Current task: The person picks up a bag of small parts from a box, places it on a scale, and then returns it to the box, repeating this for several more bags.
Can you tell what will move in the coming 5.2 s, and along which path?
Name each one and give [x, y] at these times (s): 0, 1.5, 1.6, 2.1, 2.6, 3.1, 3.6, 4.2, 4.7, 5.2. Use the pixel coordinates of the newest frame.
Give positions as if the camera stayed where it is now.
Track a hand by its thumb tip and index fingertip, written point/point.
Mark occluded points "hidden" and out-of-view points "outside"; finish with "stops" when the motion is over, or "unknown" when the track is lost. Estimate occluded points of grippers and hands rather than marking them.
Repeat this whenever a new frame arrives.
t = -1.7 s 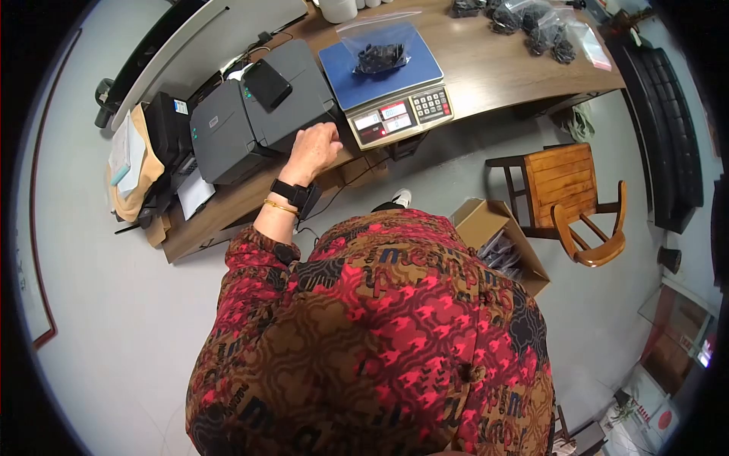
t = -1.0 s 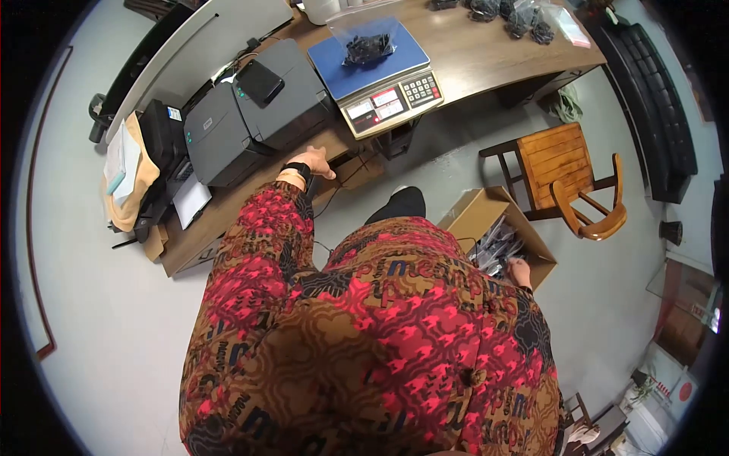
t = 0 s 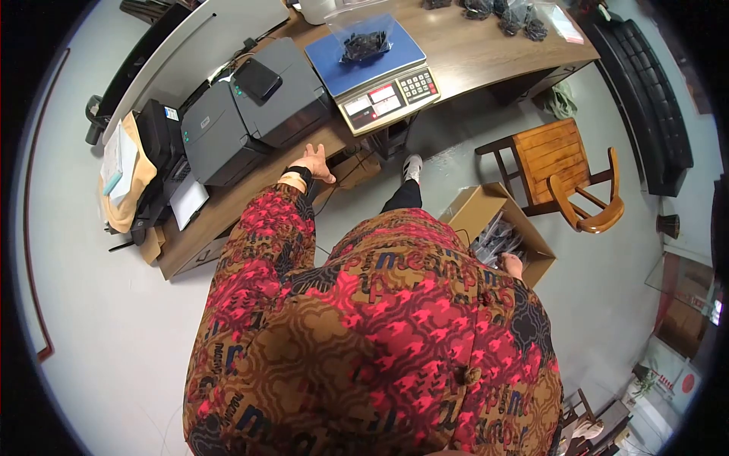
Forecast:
right hand: [502, 253]/[500, 257] [497, 259]/[495, 259] stops

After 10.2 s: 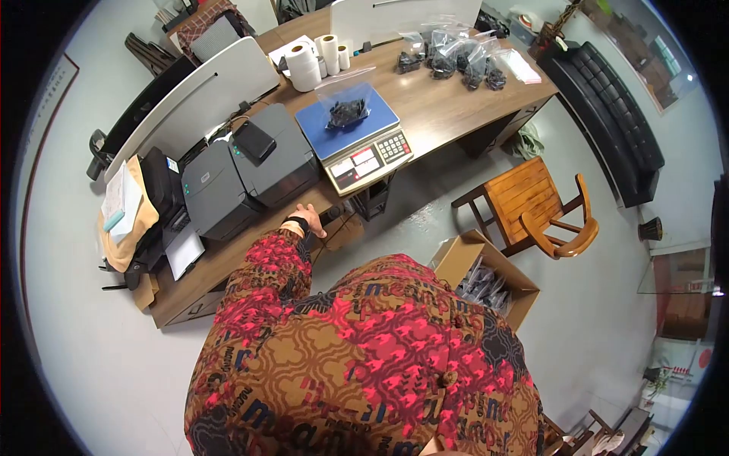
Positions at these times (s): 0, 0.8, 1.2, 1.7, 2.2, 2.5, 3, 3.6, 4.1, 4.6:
left hand: [324, 236]/[306, 204] [328, 237]/[318, 218] [332, 240]/[323, 219] [330, 244]/[323, 219] [324, 246]/[317, 219] [316, 247]/[307, 221] [315, 238]/[305, 229] [311, 107]/[308, 102] [336, 94]/[323, 77] [364, 87]/[358, 77]
right hand: [476, 314]/[477, 315] [466, 326]/[469, 326] [456, 340]/[459, 338] [449, 361]/[452, 361] [451, 351]/[451, 350] [465, 333]/[466, 334] [465, 332]/[469, 330] [470, 328]/[473, 327] [460, 332]/[463, 332] [447, 337]/[450, 337]

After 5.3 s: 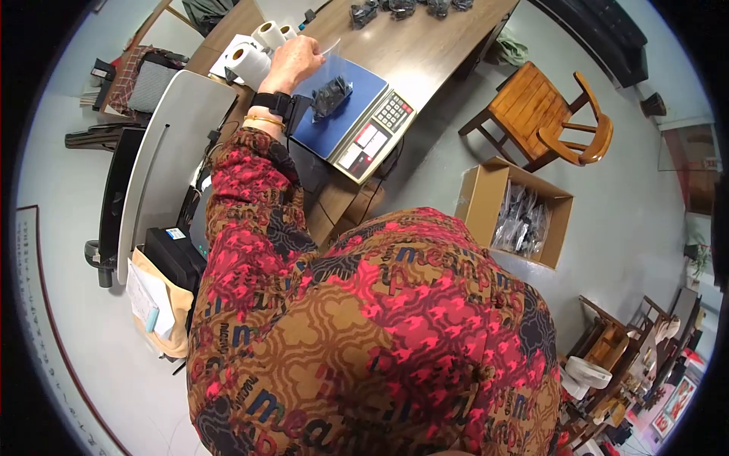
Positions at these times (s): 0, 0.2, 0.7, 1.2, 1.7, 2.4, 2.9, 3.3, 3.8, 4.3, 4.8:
clear zip bag of small black parts: [329, 91] [330, 91] [331, 90] [330, 95] [406, 94] [474, 225] [500, 214] [524, 249] [518, 268] stops
left hand: [321, 59]/[314, 55] [319, 64]/[313, 59] [308, 74]/[300, 73] [313, 63]/[306, 61] [390, 63]/[379, 58] [476, 210]/[476, 209] [476, 193]/[496, 177] [316, 243]/[312, 233] [261, 314]/[252, 311] [267, 320]/[257, 317] [261, 333]/[252, 327]
right hand: [493, 281]/[497, 281] [495, 283]/[496, 283] [500, 279]/[496, 283] [499, 286]/[496, 291] [549, 264]/[545, 265] [488, 228]/[495, 225] [516, 222]/[520, 225] [536, 244]/[536, 249] [526, 270]/[525, 274] [509, 273]/[509, 276] [513, 275]/[515, 280]

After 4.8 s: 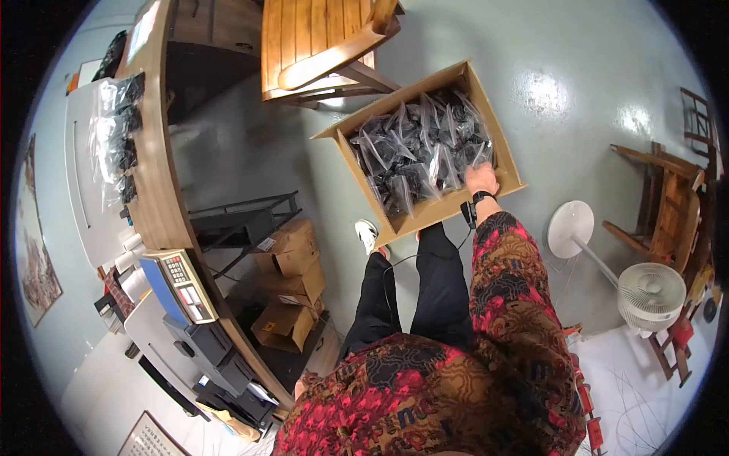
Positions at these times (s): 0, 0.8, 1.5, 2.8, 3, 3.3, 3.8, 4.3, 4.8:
clear zip bag of small black parts: [478, 155] [456, 176] hidden hidden hidden hidden hidden hidden hidden
clear zip bag of small black parts: [125, 120] [125, 120] [125, 120] [102, 147] [88, 196] [111, 279] [163, 353] [147, 334] [147, 299]
left hand: [320, 375]/[315, 374] [255, 320]/[254, 312] [164, 311]/[165, 304] [115, 272]/[116, 271] [111, 284]/[111, 282] [112, 322]/[107, 318] [146, 377]/[148, 376] [132, 365]/[134, 363] [132, 335]/[134, 332]
right hand: [472, 168]/[481, 168] [474, 193]/[480, 193] [166, 113]/[170, 106] [88, 143]/[87, 142] [71, 196]/[69, 193] [90, 287]/[86, 286] [136, 363]/[134, 361] [110, 336]/[109, 332] [109, 307]/[109, 303]

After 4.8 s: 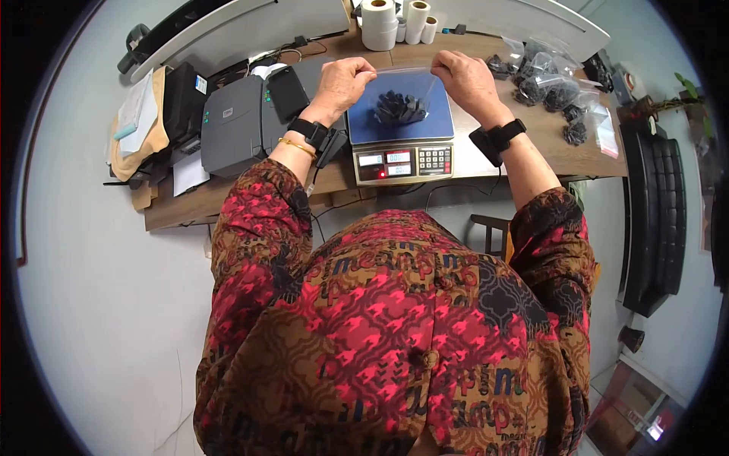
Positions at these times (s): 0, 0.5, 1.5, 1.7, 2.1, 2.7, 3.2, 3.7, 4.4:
left hand: [373, 72]/[371, 72] [376, 67]/[374, 68] [349, 113]/[348, 100] [343, 167]/[343, 159] [321, 196]/[318, 189] [314, 195]/[313, 188] [308, 193]/[303, 186] [300, 203]/[298, 187] [302, 223]/[302, 191]
right hand: [438, 68]/[440, 66] [439, 65]/[442, 64] [490, 180]/[492, 179] [471, 237]/[472, 239] [430, 290]/[430, 295] [424, 310]/[422, 314] [419, 343]/[416, 345] [406, 355]/[402, 356] [412, 348]/[409, 348]

